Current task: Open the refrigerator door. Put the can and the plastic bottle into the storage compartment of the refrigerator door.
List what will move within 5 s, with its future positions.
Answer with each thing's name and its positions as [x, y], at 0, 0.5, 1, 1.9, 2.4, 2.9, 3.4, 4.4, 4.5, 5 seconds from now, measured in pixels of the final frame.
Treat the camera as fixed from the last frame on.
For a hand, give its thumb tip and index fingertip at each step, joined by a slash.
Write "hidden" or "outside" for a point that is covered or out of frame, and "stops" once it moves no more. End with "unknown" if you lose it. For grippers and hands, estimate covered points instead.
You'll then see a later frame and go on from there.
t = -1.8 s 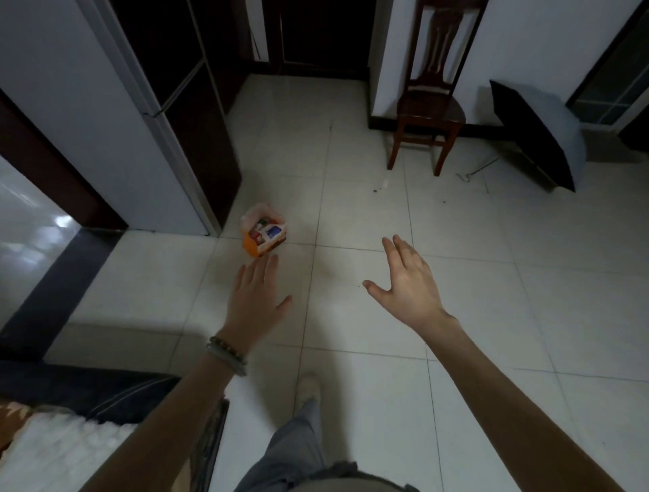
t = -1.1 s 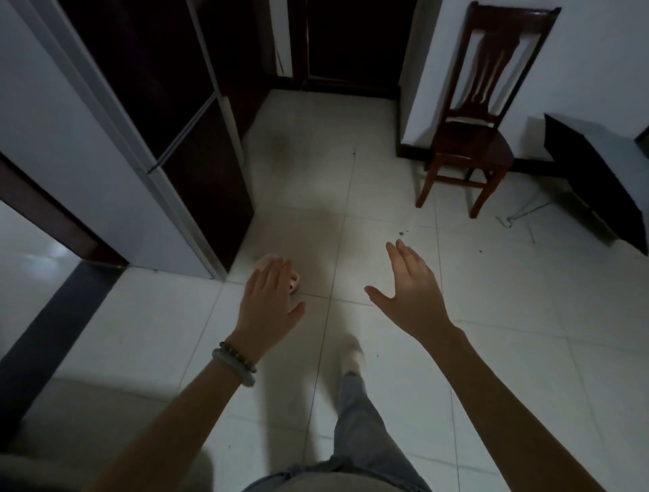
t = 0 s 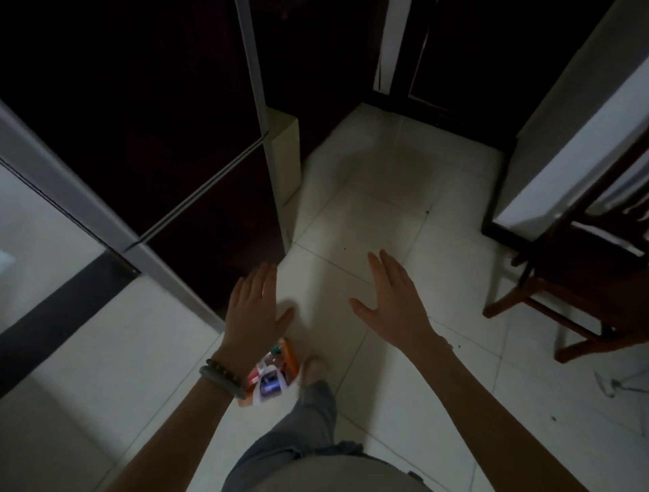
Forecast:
dark red upper refrigerator door: [127, 91] [127, 91] [127, 91] [127, 91] outside outside outside outside outside outside
left hand: [295, 305]/[271, 265] [261, 209]/[230, 176] [157, 148]/[91, 140] outside [54, 68]/outside [219, 131]/[87, 47] [359, 145]/[322, 65] [419, 40]/outside [424, 34]/outside [424, 13]/outside
right hand: [349, 298]/[372, 250] [301, 191]/[306, 149] [222, 153]/[204, 105] [71, 60]/outside [93, 73]/outside [203, 130]/[164, 40] [355, 125]/[348, 30] [473, 38]/outside [474, 38]/outside [441, 65]/[451, 13]

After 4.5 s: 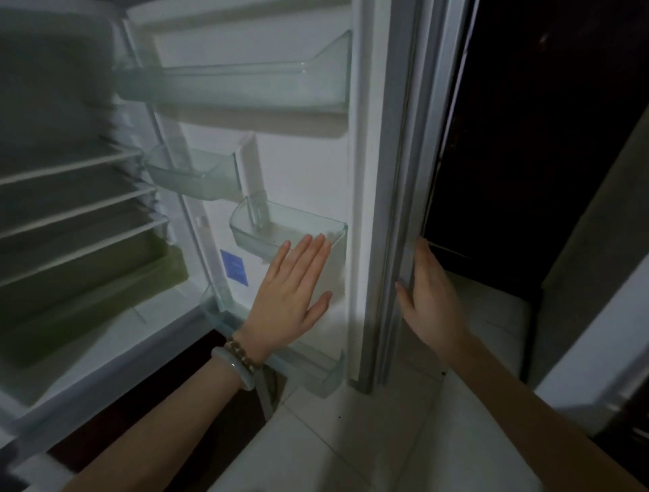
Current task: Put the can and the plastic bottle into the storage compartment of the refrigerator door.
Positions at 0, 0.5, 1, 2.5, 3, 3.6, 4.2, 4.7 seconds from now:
dark red upper refrigerator door: [279, 183] [284, 158] [295, 148] [303, 145] stops
left hand: [329, 285]/[322, 240] [348, 248]/[349, 214] [346, 231]/[347, 194] [319, 257]/[319, 223] [195, 425]/[169, 391] outside outside outside
right hand: [396, 280]/[416, 238] [380, 286]/[384, 242] [378, 259]/[383, 222] [346, 255]/[343, 224] [227, 374]/[202, 344] outside outside outside

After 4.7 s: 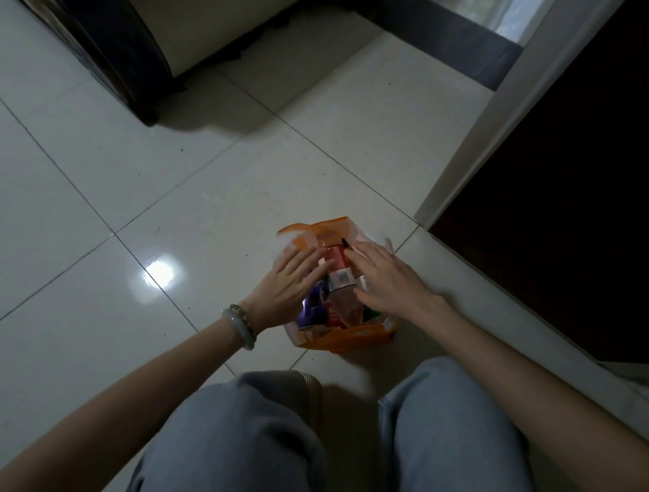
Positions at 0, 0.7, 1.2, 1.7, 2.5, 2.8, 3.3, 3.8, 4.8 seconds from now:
blue Pepsi can: [312, 306] [312, 306] [315, 319] [311, 276] [259, 278] [255, 277] [281, 173] hidden hidden
red-capped water bottle: [342, 282] [342, 282] [342, 282] [342, 282] [335, 272] [323, 281] [496, 98] hidden hidden
left hand: [296, 300]/[327, 260] [315, 300]/[323, 274] [342, 286]/[328, 255] [320, 299]/[315, 249] [263, 306]/[249, 253] [258, 308]/[246, 255] [294, 226]/[280, 74] unknown
right hand: [353, 285]/[346, 247] [356, 285]/[347, 258] [359, 286]/[349, 261] [359, 281]/[340, 264] [349, 291]/[315, 293] [326, 299]/[310, 261] [457, 165]/[466, 46] unknown

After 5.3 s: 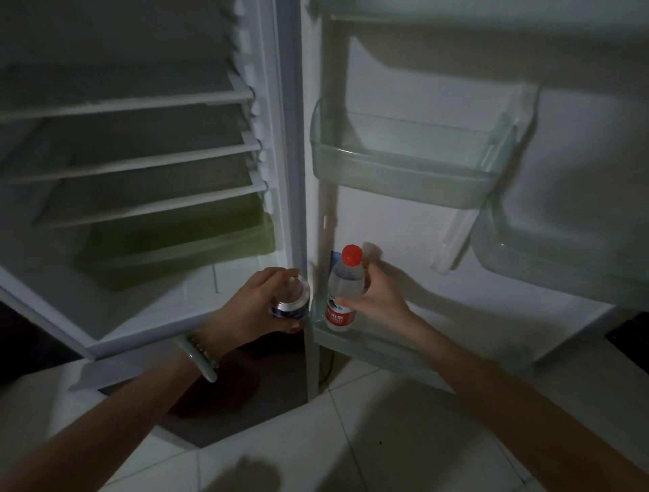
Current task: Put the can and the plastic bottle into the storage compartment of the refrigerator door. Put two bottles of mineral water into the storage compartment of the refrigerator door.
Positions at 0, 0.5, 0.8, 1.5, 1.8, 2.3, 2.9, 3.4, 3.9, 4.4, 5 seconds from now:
blue Pepsi can: [290, 298] [290, 307] [295, 301] [423, 279] [530, 212] [556, 179] [514, 206] stops
red-capped water bottle: [345, 289] [335, 296] [335, 295] [335, 306] stops
left hand: [297, 326]/[296, 271] [294, 330]/[297, 275] [298, 328]/[302, 270] [436, 318]/[467, 234] [584, 259]/[641, 135] [627, 204]/[639, 116] [590, 217]/[585, 153] [542, 271]/[544, 194] [210, 423]/[194, 379] outside outside
right hand: [334, 301]/[346, 269] [326, 307]/[340, 278] [327, 308]/[344, 273] [466, 360]/[493, 308] [541, 393]/[585, 326] [599, 403]/[646, 334] [581, 375]/[608, 312] [517, 365]/[533, 302] [280, 411]/[263, 362] outside outside

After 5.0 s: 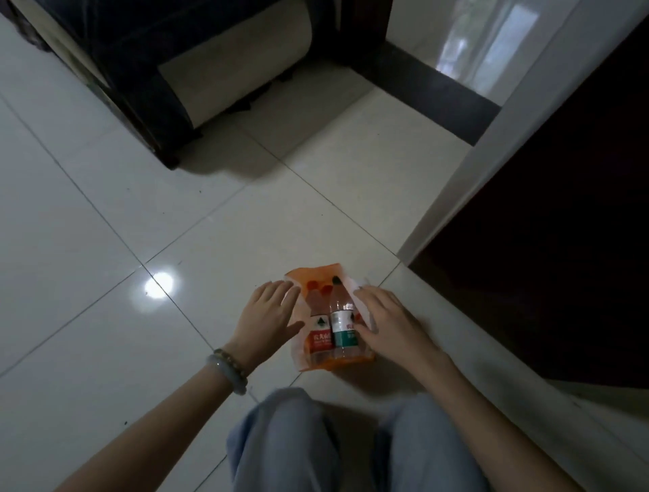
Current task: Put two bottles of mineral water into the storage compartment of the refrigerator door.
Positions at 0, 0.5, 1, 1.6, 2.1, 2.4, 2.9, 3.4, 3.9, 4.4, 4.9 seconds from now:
red-capped water bottle: [319, 325] [319, 325] [319, 325] [320, 318] [319, 304] [321, 291] hidden hidden hidden hidden hidden
green-capped water bottle: [343, 321] [343, 321] [343, 321] [343, 318] [344, 305] [357, 293] hidden hidden hidden hidden hidden
left hand: [303, 329]/[298, 293] [321, 323]/[326, 309] [322, 321]/[327, 312] [327, 311]/[313, 296] [328, 309]/[313, 292] [337, 297]/[320, 278] unknown
right hand: [355, 323]/[354, 286] [331, 314]/[327, 304] [344, 318]/[340, 309] [330, 321]/[348, 301] [333, 320]/[353, 289] [339, 317]/[360, 278] unknown

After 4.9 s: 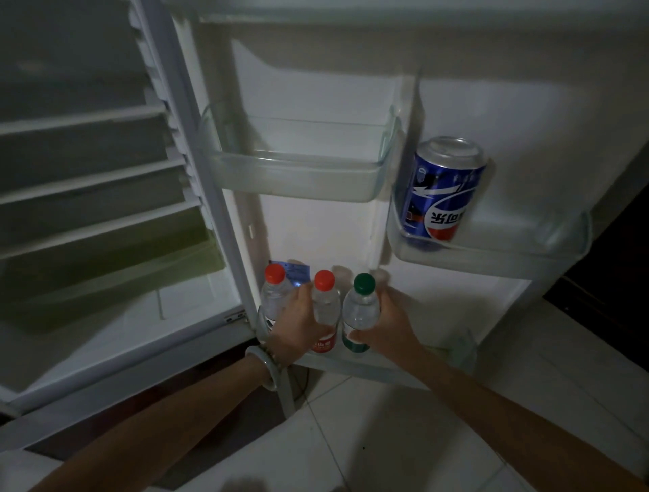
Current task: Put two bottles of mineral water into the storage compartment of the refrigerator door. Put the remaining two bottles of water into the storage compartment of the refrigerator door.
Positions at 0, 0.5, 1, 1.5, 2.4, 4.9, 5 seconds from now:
left hand: [336, 315]/[321, 292] [334, 309]/[319, 292] [331, 309]/[318, 282] [334, 341]/[315, 291] outside outside outside
right hand: [347, 329]/[360, 300] [344, 331]/[360, 300] [339, 326]/[357, 299] [345, 336]/[375, 286] outside outside outside

